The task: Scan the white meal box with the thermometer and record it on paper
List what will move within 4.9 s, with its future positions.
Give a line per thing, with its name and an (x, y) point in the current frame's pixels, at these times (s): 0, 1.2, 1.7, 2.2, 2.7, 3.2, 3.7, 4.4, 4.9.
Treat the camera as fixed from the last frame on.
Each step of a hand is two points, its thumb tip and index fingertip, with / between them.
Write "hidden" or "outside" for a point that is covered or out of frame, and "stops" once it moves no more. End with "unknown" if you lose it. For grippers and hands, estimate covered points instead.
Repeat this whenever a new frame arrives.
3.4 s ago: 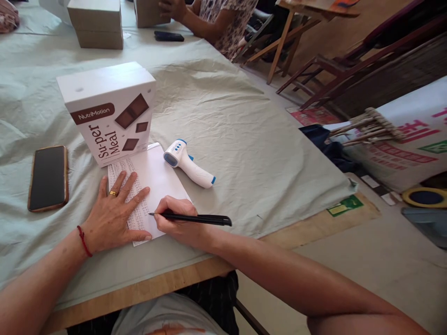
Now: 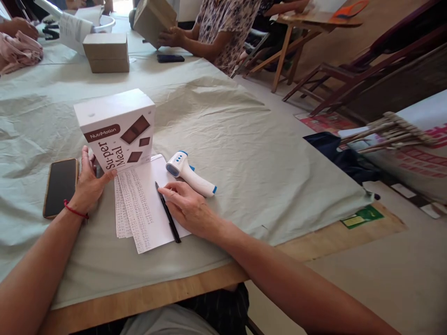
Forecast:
white Super Meal box: (117, 135) (127, 146) (127, 146) (126, 144) (125, 148) (97, 135) (94, 133) (101, 135) (101, 135)
white and blue infrared thermometer: (189, 174) (161, 188) (160, 189) (159, 188) (165, 185) (190, 175) (188, 175) (183, 170) (181, 174)
left hand: (117, 170)/(95, 143) (126, 181)/(117, 162) (127, 182)/(116, 163) (127, 183)/(117, 165) (127, 180)/(118, 168) (107, 168)/(91, 160) (101, 163)/(88, 160) (147, 233)/(132, 186) (150, 235)/(134, 187)
right hand: (169, 199)/(155, 193) (158, 201)/(155, 198) (156, 201)/(153, 199) (155, 201)/(151, 199) (160, 203)/(159, 197) (184, 178)/(181, 179) (182, 179)/(180, 182) (180, 183)/(182, 167) (177, 186)/(174, 181)

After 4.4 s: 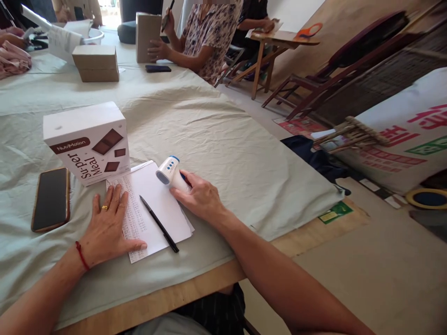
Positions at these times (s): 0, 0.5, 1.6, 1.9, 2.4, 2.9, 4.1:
white and blue infrared thermometer: (175, 176) (172, 181) (178, 188) stops
black pen: (159, 223) (159, 223) (180, 226) (190, 237) (186, 244) (186, 245) (187, 237)
right hand: (172, 189)/(174, 173) (169, 192)/(166, 187) (154, 236)/(150, 234) (157, 234)/(161, 234) (155, 238)/(161, 243) (157, 237)/(162, 244) (157, 235)/(159, 241)

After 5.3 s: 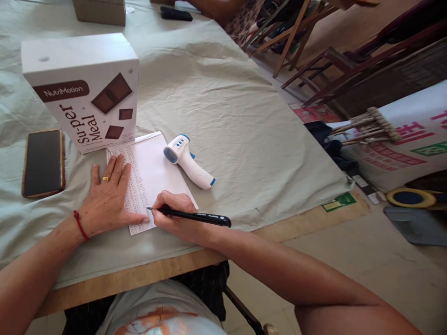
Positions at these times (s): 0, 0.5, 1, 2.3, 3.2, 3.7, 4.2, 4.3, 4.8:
white Super Meal box: (86, 94) (86, 94) (86, 94) (86, 94) (98, 105) (105, 111) (104, 112) (104, 112) (99, 110)
white and blue infrared thermometer: (187, 161) (187, 161) (187, 161) (187, 161) (187, 161) (187, 161) (185, 150) (198, 141) (148, 163)
black pen: (190, 215) (193, 213) (192, 215) (168, 200) stops
left hand: (144, 214)/(127, 166) (144, 213)/(130, 166) (143, 214)/(129, 166) (144, 205)/(130, 170) unknown
right hand: (157, 210)/(161, 216) (158, 209)/(161, 215) (159, 209)/(162, 214) (172, 184)/(152, 177) (153, 207)/(150, 182) (167, 182)/(167, 164) (180, 164)/(182, 153) (184, 162)/(182, 153) (142, 178)/(141, 179)

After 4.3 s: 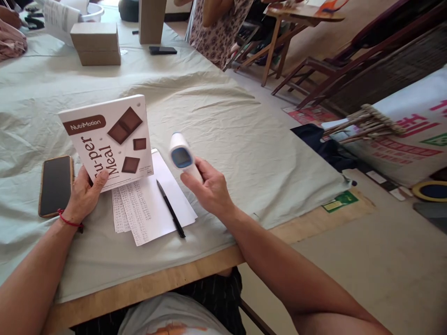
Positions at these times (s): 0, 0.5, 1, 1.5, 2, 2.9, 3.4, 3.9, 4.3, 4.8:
white Super Meal box: (109, 142) (106, 141) (109, 141) (108, 142) (108, 142) (107, 145) (96, 137) (112, 134) (105, 131) (109, 134)
white and blue infrared thermometer: (185, 160) (145, 181) (146, 186) (145, 187) (146, 188) (188, 166) (176, 166) (177, 170) (178, 177) (178, 177)
left hand: (107, 171)/(103, 166) (107, 171)/(104, 167) (111, 174)/(106, 164) (112, 175)/(104, 166) (113, 176)/(102, 168) (111, 177)/(98, 163) (106, 171)/(88, 162) (114, 168)/(95, 152) (103, 165)/(89, 157) (147, 220)/(147, 197)
right hand: (179, 176)/(177, 168) (143, 193)/(143, 193) (141, 198)/(140, 195) (138, 202)/(135, 191) (140, 204)/(137, 192) (174, 179)/(174, 169) (175, 179)/(179, 172) (174, 180)/(177, 172) (164, 199)/(162, 196) (169, 196)/(156, 196)

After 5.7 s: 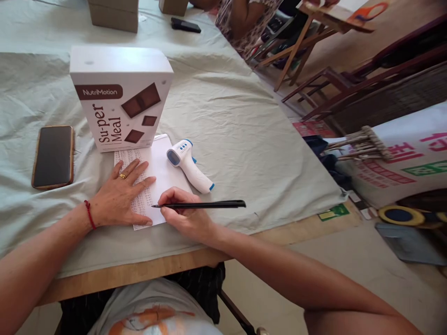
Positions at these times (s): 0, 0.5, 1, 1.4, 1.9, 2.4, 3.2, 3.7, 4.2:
black pen: (199, 205) (196, 216) (192, 216) (191, 217) (192, 217) stops
left hand: (149, 223)/(153, 180) (149, 222)/(153, 179) (149, 222)/(153, 178) (149, 222)/(153, 179) (149, 222)/(153, 179) (149, 215)/(153, 180) stops
right hand: (162, 209)/(161, 207) (161, 211)/(161, 215) (160, 210)/(158, 215) (159, 210)/(158, 216) (160, 211)/(160, 217) (161, 209)/(160, 216) (162, 210)/(163, 216) stops

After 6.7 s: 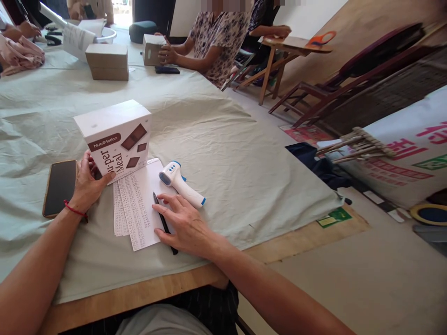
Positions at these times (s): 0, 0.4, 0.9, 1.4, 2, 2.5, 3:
white Super Meal box: (115, 142) (113, 142) (111, 145) (102, 149) (105, 150) (112, 138) (114, 139)
left hand: (116, 171)/(101, 154) (114, 175)/(103, 155) (109, 178)/(100, 175) (105, 179)/(93, 176) (110, 183)/(98, 171) (112, 180)/(104, 167) (114, 181)/(106, 168)
right hand: (158, 226)/(151, 208) (158, 229)/(151, 207) (162, 239)/(149, 212) (159, 239)/(148, 210) (162, 240)/(149, 210) (165, 241)/(151, 207) (165, 230)/(153, 208)

